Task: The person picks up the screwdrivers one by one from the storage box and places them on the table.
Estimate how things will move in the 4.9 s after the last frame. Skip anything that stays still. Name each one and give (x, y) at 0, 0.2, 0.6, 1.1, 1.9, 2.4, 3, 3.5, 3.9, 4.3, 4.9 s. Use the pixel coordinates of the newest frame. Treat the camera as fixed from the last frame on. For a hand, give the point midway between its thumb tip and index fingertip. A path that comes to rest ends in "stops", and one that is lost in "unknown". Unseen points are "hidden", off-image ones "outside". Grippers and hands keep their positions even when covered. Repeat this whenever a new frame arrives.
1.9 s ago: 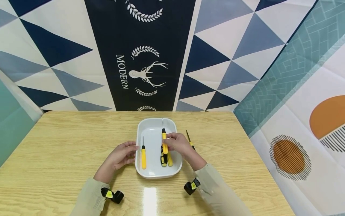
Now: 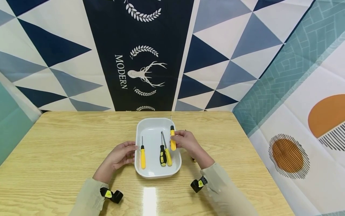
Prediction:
yellow screwdriver with black collar: (172, 133) (173, 132) (175, 132) (177, 133) (182, 133) (183, 134) (188, 135) (190, 136) (193, 136) stops
right hand: (177, 136) (178, 135) (180, 135) (181, 136) (187, 135) (189, 136) (193, 137) (196, 138) (197, 138) stops

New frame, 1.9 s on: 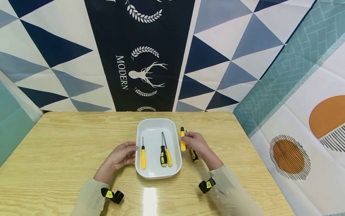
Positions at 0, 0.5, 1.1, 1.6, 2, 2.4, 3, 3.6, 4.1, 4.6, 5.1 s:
yellow screwdriver with black collar: (182, 134) (184, 134) (188, 135) (191, 136) (194, 136) (194, 137) (195, 138) (197, 139) (199, 140) stops
right hand: (188, 136) (189, 137) (193, 138) (196, 139) (198, 139) (199, 139) (200, 141) (201, 142) (204, 143) (206, 144) (206, 146)

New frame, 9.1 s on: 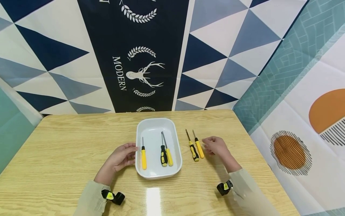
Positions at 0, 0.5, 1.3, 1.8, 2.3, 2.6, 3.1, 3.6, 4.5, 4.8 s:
right hand: (209, 141) (203, 138) (191, 136) (180, 137) (171, 139) (165, 141) (160, 145) (156, 147) (152, 149) (150, 149)

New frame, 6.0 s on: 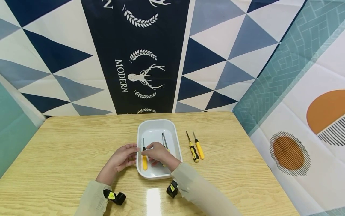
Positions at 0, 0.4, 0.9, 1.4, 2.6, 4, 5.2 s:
yellow screwdriver with black collar: (144, 154) (144, 154) (144, 154) (145, 153) (145, 152) (149, 147) (164, 137)
right hand: (149, 152) (149, 153) (149, 154) (149, 157) (149, 157) (152, 150) (168, 140)

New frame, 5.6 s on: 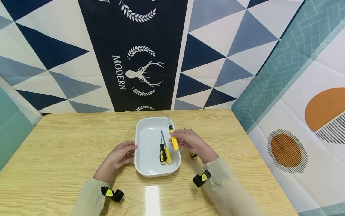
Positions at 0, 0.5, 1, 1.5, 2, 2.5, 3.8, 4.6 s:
yellow screwdriver with black collar: (172, 132) (183, 131) (194, 134) (198, 136) (199, 136) (202, 137) (205, 140) (204, 140)
right hand: (176, 135) (187, 134) (198, 137) (202, 138) (203, 139) (205, 140) (209, 142) (208, 142)

